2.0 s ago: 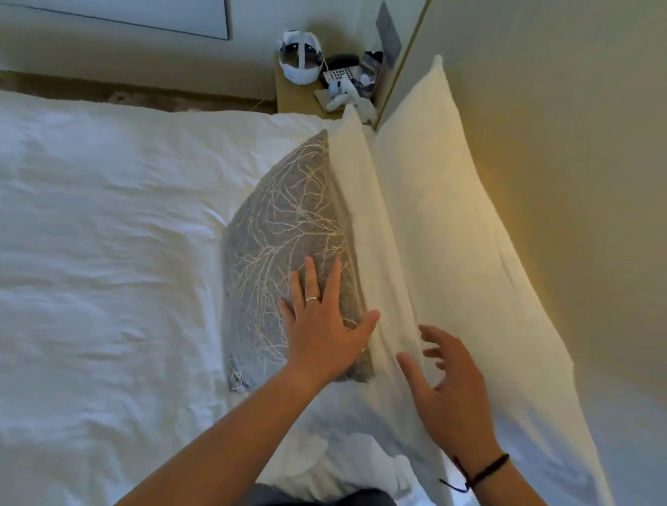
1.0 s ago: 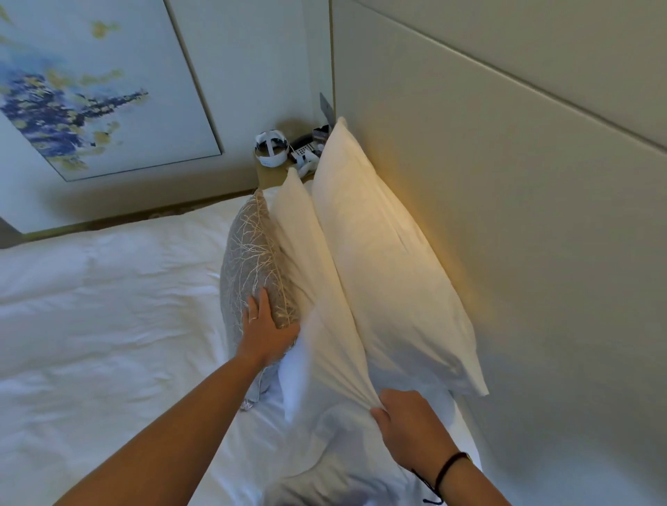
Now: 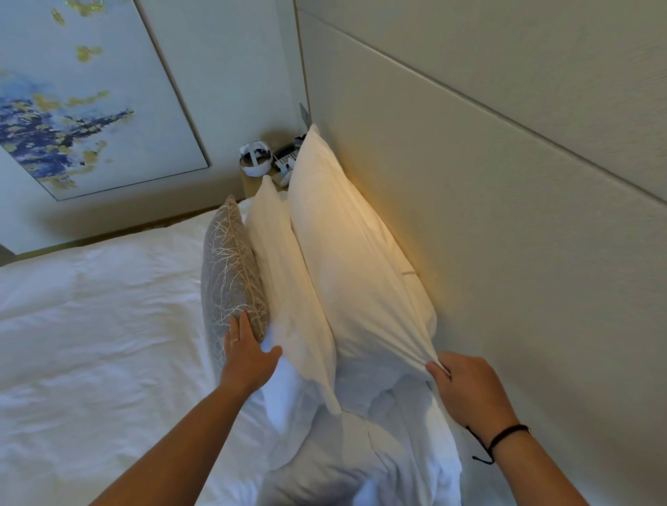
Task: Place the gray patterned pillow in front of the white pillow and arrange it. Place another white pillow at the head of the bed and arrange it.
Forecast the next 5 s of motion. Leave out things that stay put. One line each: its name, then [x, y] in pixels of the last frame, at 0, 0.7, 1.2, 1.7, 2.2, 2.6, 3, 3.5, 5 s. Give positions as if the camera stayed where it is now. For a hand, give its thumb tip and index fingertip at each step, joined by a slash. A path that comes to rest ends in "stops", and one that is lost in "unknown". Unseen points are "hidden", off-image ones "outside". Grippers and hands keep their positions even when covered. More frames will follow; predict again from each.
large white pillow: [354, 266] [341, 248] [341, 248] hidden hidden hidden hidden hidden hidden
left hand: [280, 346]/[239, 312] [310, 362]/[294, 324] outside outside unknown
right hand: [431, 360]/[453, 383] [440, 425]/[440, 451] outside unknown

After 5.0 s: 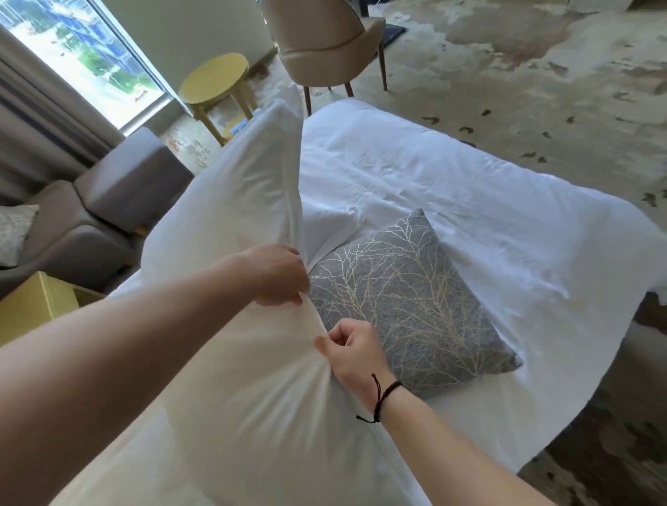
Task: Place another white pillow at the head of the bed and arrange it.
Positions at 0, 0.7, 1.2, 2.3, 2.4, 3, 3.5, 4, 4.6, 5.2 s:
large white pillow: [250, 334] [281, 371] [300, 456] [316, 465] [318, 472] [333, 474] outside outside outside outside
left hand: [306, 296]/[294, 292] [59, 363]/[76, 383] outside outside outside outside outside outside outside outside
right hand: [316, 338]/[329, 350] [141, 355]/[151, 355] [187, 467]/[201, 459] outside outside outside outside outside outside outside

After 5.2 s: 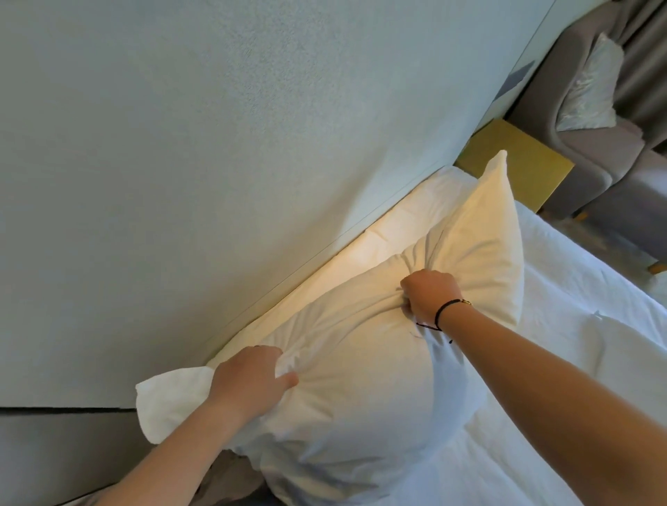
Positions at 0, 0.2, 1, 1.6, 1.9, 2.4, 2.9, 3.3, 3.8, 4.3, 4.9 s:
large white pillow: [360, 365] [371, 355] [388, 254] [395, 246] [370, 252] [368, 236] stops
small white pillow: [631, 365] [631, 365] [631, 365] [631, 365] [631, 365] [631, 365] [631, 365] outside outside outside outside
left hand: [301, 369]/[282, 369] [296, 344]/[278, 365] [322, 258]/[294, 266] [295, 248]/[278, 243] [384, 319]/[388, 279] [499, 449]/[487, 456] [560, 481]/[561, 488] [558, 482]/[563, 473] outside outside outside
right hand: [408, 300]/[417, 301] [427, 271]/[430, 270] [373, 227]/[394, 203] [368, 293]/[382, 259] [440, 386]/[458, 369] outside outside [621, 445]/[618, 444] outside outside outside

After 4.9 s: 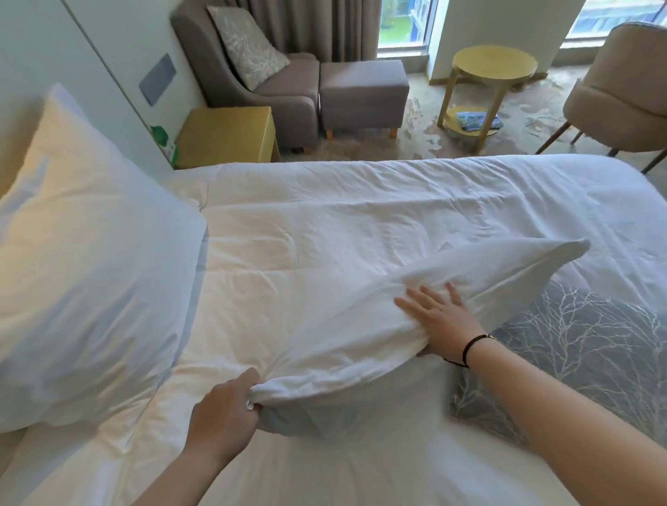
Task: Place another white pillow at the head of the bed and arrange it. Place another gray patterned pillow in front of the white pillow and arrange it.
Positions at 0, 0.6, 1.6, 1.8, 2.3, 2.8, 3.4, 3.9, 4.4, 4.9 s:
small white pillow: [412, 323] [412, 315] [241, 272] [215, 293] [217, 285] [212, 291] [190, 294] stops
left hand: [246, 408]/[251, 393] [262, 386]/[277, 366] [38, 282]/[102, 288] [87, 363]/[95, 348] [65, 369]/[53, 391] [56, 376]/[55, 376] [222, 402]/[227, 393] [387, 411]/[388, 407] [385, 413]/[387, 414] [385, 402]/[384, 411]
right hand: [418, 348]/[399, 295] [407, 319]/[405, 315] [160, 201]/[166, 200] [120, 284]/[156, 277] [103, 321]/[150, 290] [121, 360]/[153, 321] [292, 414]/[318, 384] [478, 432]/[466, 396] [468, 411]/[462, 386] [486, 398]/[480, 397]

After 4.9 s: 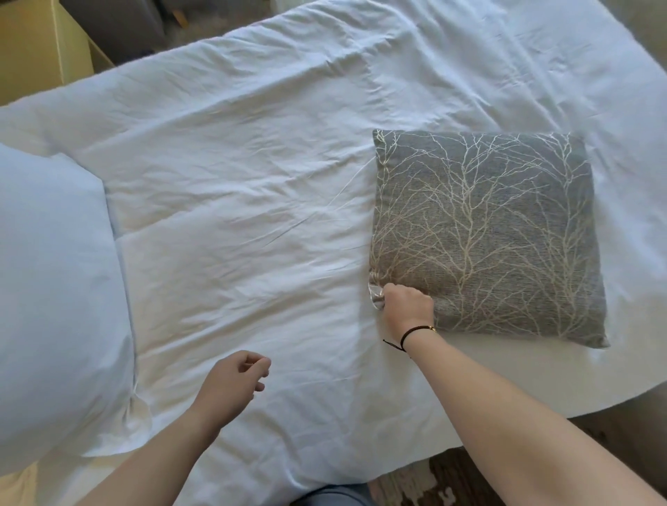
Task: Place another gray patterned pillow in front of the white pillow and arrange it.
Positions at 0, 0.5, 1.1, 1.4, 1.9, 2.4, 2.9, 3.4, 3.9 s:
small white pillow: [52, 303] [52, 303] [52, 303] [52, 303] [52, 303] [52, 303] [52, 303] outside outside
gray branch-patterned cushion: [485, 235] [385, 300] [326, 341] [335, 335] [319, 309] [28, 232] [41, 247] [33, 243] [48, 251]
left hand: [267, 360]/[270, 369] [277, 281]/[281, 307] [240, 425]/[249, 371] [238, 416]/[243, 368] [154, 439]/[130, 457] outside outside outside outside
right hand: [396, 300]/[390, 301] [275, 351]/[278, 350] [286, 324]/[198, 255] [313, 303]/[257, 271] [250, 239]/[241, 247] outside outside outside outside

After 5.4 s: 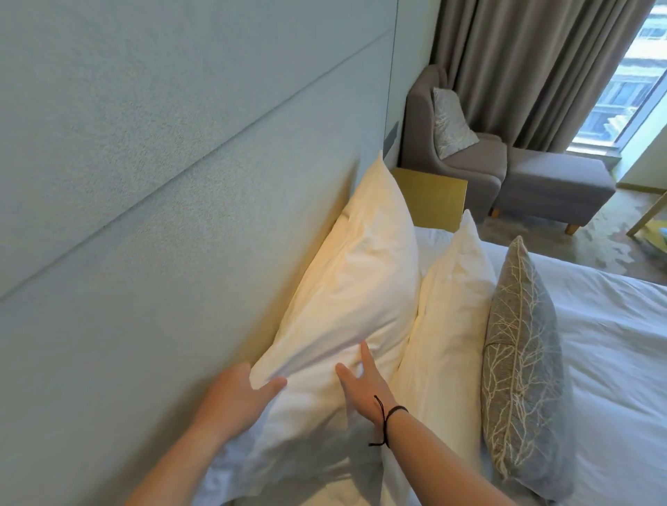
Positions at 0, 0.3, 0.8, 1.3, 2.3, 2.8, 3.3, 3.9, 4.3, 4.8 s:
large white pillow: [333, 334] [333, 329] [346, 304] [340, 287] [329, 322] [332, 319] [332, 329] [330, 338] [330, 332] [330, 326]
left hand: [282, 374]/[255, 387] [296, 327]/[281, 339] [353, 235]/[344, 248] [315, 212]/[321, 215] [245, 385]/[244, 367] [161, 443]/[195, 416] [216, 403]/[206, 369] [229, 359]/[230, 369] [227, 359]/[221, 372] [231, 427]/[225, 387]
right hand: [337, 360]/[365, 337] [345, 348]/[371, 332] [385, 303]/[399, 295] [365, 297]/[381, 287] [312, 344]/[337, 307] [261, 343]/[236, 336] [259, 318]/[268, 323] [324, 244]/[327, 245] [340, 202]/[339, 208] [301, 261]/[315, 230]

